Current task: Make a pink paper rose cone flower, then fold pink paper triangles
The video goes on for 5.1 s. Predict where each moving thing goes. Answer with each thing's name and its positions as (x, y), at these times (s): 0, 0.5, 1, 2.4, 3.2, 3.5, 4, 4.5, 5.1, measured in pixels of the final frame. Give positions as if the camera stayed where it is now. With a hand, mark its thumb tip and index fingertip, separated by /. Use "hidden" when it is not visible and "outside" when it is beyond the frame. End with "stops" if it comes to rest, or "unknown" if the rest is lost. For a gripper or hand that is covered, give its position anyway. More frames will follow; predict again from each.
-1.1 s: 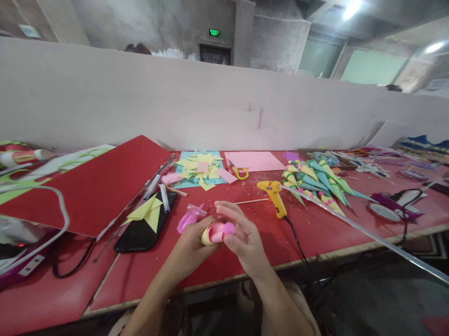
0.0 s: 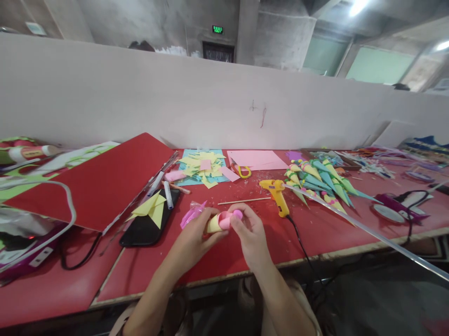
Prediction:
yellow paper cone with pink rose: (222, 221) (222, 224) (215, 222) (236, 211) (229, 215) (216, 207) stops
small plastic bag of pink decorations: (192, 215) (192, 215) (192, 215) (192, 215) (209, 215) (211, 218) stops
left hand: (223, 229)/(224, 220) (224, 232)/(226, 232) (220, 227)/(223, 228) (221, 227)/(218, 203) (205, 221)/(211, 203) (208, 224)/(214, 206) (209, 223)/(215, 206) (207, 225)/(214, 206) (210, 222)/(213, 205)
right hand: (230, 216)/(228, 213) (236, 214)/(232, 205) (235, 223)/(227, 201) (235, 209)/(235, 201) (237, 206)/(247, 191) (223, 219)/(217, 215) (224, 219)/(218, 216) (229, 215)/(226, 218) (230, 215)/(224, 209)

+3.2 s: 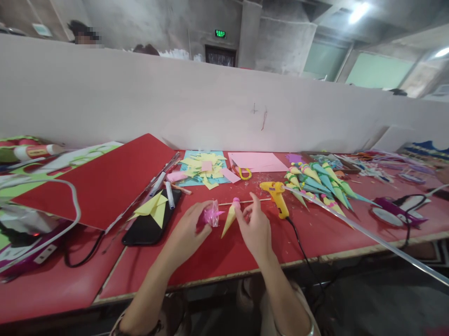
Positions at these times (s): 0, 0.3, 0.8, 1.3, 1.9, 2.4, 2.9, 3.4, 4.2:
yellow paper cone with pink rose: (231, 216) (218, 207) stops
small plastic bag of pink decorations: (211, 215) (213, 218) (213, 218) (212, 218) (212, 219) (214, 220) (202, 214) (193, 215) (193, 215)
left hand: (206, 221)/(213, 204) (210, 225)/(215, 207) (210, 224)/(217, 207) (208, 225)/(216, 207) (211, 222)/(215, 206) (213, 225)/(217, 208) (197, 221)/(196, 201) (223, 218)/(227, 218) (223, 219)/(226, 223)
right hand: (238, 207)/(248, 193) (224, 219)/(218, 215) (225, 219)/(220, 217) (230, 216)/(227, 219) (231, 215)/(226, 210) (224, 221)/(222, 220) (231, 213)/(230, 212) (226, 220)/(216, 216) (227, 221)/(218, 214)

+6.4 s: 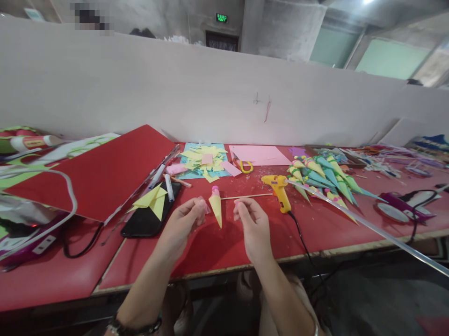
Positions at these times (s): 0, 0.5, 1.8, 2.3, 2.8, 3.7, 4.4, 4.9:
left hand: (206, 201)/(197, 220) (210, 203)/(208, 220) (213, 206)/(213, 215) (210, 202)/(206, 218) (205, 201)/(202, 221) (206, 204)/(204, 214) (204, 200)/(207, 211) (205, 201)/(209, 201)

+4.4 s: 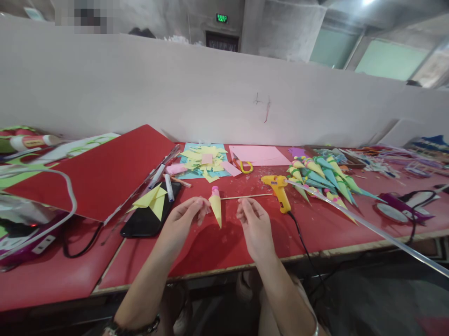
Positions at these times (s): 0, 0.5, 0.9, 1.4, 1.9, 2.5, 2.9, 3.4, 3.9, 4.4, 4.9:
yellow paper cone with pink rose: (215, 204) (215, 204) (215, 204) (215, 204) (215, 204) (217, 201) (221, 195) (237, 206) (224, 211) (220, 206) (221, 206)
small pink dot decoration: (241, 201) hidden hidden hidden (211, 217) hidden hidden hidden hidden (230, 204) hidden
left hand: (204, 199)/(207, 211) (206, 201)/(209, 201) (202, 198)/(204, 208) (198, 199)/(200, 199) (206, 202)/(211, 208) (218, 210)/(211, 212) (216, 209)/(215, 217) (231, 223)/(231, 233) (228, 218)/(223, 221) (226, 212)/(221, 217) (227, 215)/(225, 216)
right hand: (243, 201)/(239, 202) (233, 205)/(228, 205) (216, 221)/(211, 219) (185, 256)/(187, 248) (217, 221)/(209, 219) (224, 207)/(219, 204) (227, 206)/(223, 204) (252, 195)/(248, 196) (229, 206)/(227, 205) (235, 205)/(229, 200) (229, 210)/(223, 205)

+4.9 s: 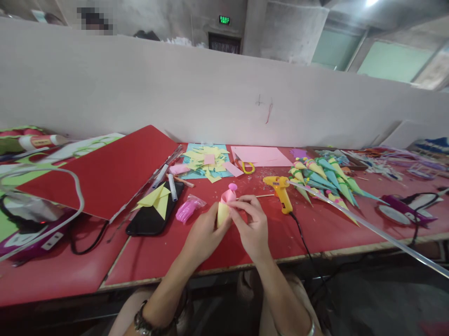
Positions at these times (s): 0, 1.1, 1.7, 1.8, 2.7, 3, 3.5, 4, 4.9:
yellow paper cone with pink rose: (225, 205) (228, 208) (229, 208) (229, 209) (225, 204) (214, 196) (215, 199) (215, 197) (220, 201)
left hand: (230, 214)/(228, 215) (233, 215)/(231, 217) (236, 216)/(234, 218) (236, 217)/(233, 219) (232, 216)/(233, 216) (222, 207)/(225, 210) (221, 206)/(228, 205) (221, 206)/(227, 204) (230, 210)/(228, 219)
right hand: (232, 209)/(226, 205) (233, 209)/(239, 195) (233, 209)/(234, 195) (233, 209)/(235, 195) (239, 203)/(233, 194) (222, 213)/(220, 206) (223, 217)/(216, 210) (237, 205)/(235, 204) (238, 205)/(238, 204)

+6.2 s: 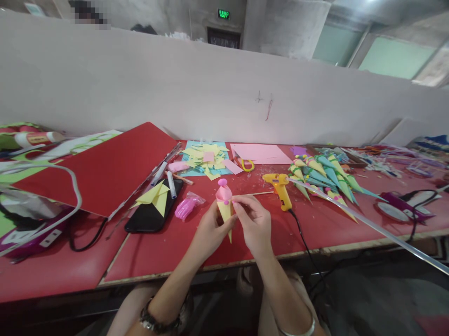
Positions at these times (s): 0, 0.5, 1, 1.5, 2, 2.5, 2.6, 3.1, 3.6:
yellow paper cone with pink rose: (224, 203) (226, 204) (226, 205) (225, 206) (225, 206) (225, 205) (226, 206) (207, 194) (188, 187)
left hand: (237, 215)/(234, 204) (238, 216)/(236, 205) (238, 217)/(238, 205) (237, 219)/(236, 215) (236, 218)/(235, 215) (235, 220)/(236, 216) (234, 220)/(235, 216) (217, 209)/(215, 214) (197, 201)/(187, 198)
right hand: (237, 203)/(231, 200) (236, 204)/(230, 202) (233, 204)/(236, 194) (230, 206)/(225, 197) (229, 207)/(226, 197) (228, 208)/(225, 198) (229, 207)/(224, 199) (237, 201)/(228, 195) (228, 207)/(222, 201)

